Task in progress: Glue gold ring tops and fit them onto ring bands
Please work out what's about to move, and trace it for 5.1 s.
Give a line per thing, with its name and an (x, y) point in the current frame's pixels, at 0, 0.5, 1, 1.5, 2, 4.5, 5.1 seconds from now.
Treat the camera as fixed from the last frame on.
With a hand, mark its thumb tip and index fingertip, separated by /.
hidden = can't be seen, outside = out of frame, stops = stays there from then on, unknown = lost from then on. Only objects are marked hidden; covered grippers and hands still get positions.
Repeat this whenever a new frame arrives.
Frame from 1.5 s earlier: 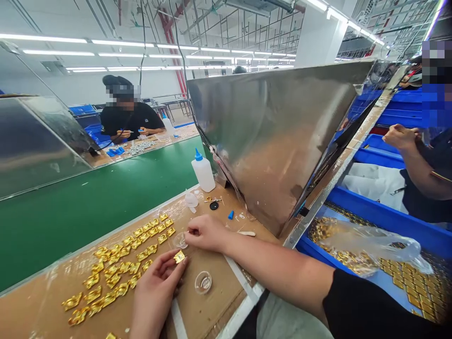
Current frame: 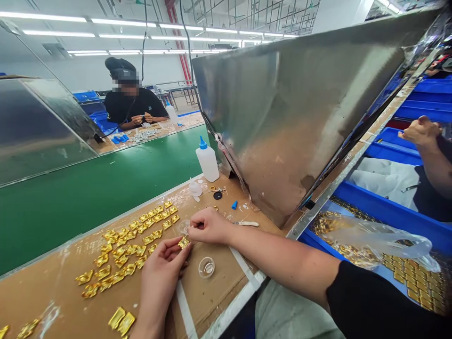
thin glue applicator stick: (187, 234) (187, 233) (188, 222) (189, 220) (189, 233) hidden (191, 219)
right hand: (189, 232)/(201, 233) (189, 234)/(203, 232) (190, 225)/(200, 227) (190, 223)/(201, 226) (190, 230)/(202, 231) (191, 226)/(200, 226) (192, 222)/(203, 224)

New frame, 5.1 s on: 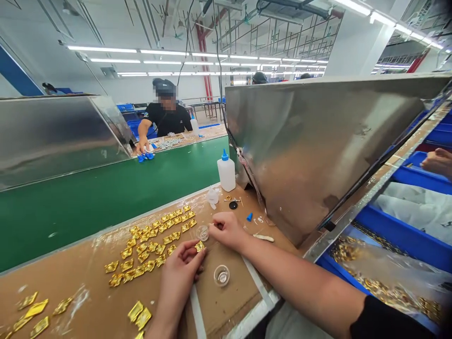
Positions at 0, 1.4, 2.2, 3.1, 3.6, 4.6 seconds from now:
thin glue applicator stick: (208, 225) (207, 235) (205, 241) (208, 231) (206, 228) (206, 231)

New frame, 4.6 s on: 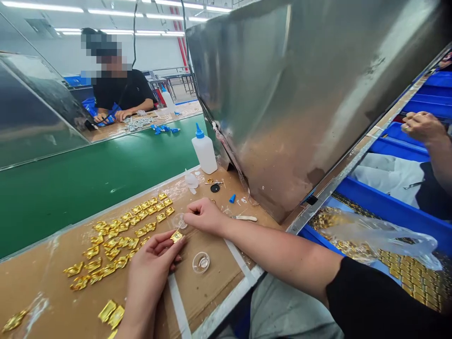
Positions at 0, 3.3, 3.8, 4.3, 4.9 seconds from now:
square gold ring top: (177, 236) hidden (196, 286) outside outside
gold ring band: hidden hidden (305, 301) (255, 334) (250, 326)
right hand: (182, 219)/(198, 220) (288, 135)/(289, 141) (306, 308)/(295, 306) outside (266, 335)/(260, 332)

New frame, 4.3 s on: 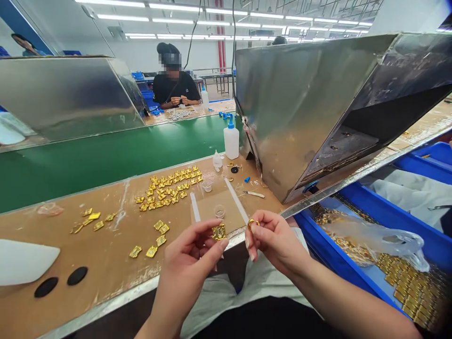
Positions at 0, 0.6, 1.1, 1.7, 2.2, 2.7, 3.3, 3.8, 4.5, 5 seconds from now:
square gold ring top: (219, 231) (226, 238) (226, 236) (227, 237) (229, 234) (231, 235) (231, 234) (231, 232) (231, 234) (234, 240)
gold ring band: (252, 223) (250, 218) (254, 220) (255, 223) (253, 233) (237, 237) (235, 235) (235, 235) (236, 240) (235, 246)
left hand: (228, 238)/(219, 224) (235, 244)/(225, 233) (236, 243)/(225, 229) (235, 243)/(223, 229) (236, 244)/(225, 225) (235, 243)/(232, 226) (232, 244)/(234, 229) (231, 246)/(231, 225) (231, 246)/(235, 232) (231, 251)/(231, 238)
right hand: (250, 229)/(252, 233) (258, 218)/(255, 226) (260, 224)/(255, 229) (259, 227)/(256, 236) (255, 220)/(254, 241) (242, 235)/(239, 247) (239, 234)/(236, 243) (237, 235)/(237, 244) (239, 239)/(235, 249) (237, 244)/(234, 257)

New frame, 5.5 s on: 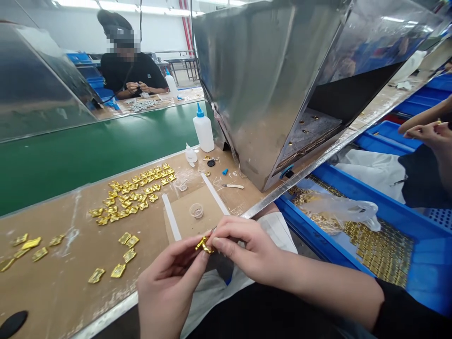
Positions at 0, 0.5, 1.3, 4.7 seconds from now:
square gold ring top: (201, 243) (185, 245) (184, 249) (182, 248)
gold ring band: (208, 248) (179, 255) stops
left hand: (208, 249)/(200, 240) (188, 248)/(181, 239) (186, 253)/(182, 248) (188, 259)/(188, 254)
right hand: (213, 246)/(205, 252) (222, 243)/(211, 249) (211, 259)/(196, 248) (206, 257)/(201, 255)

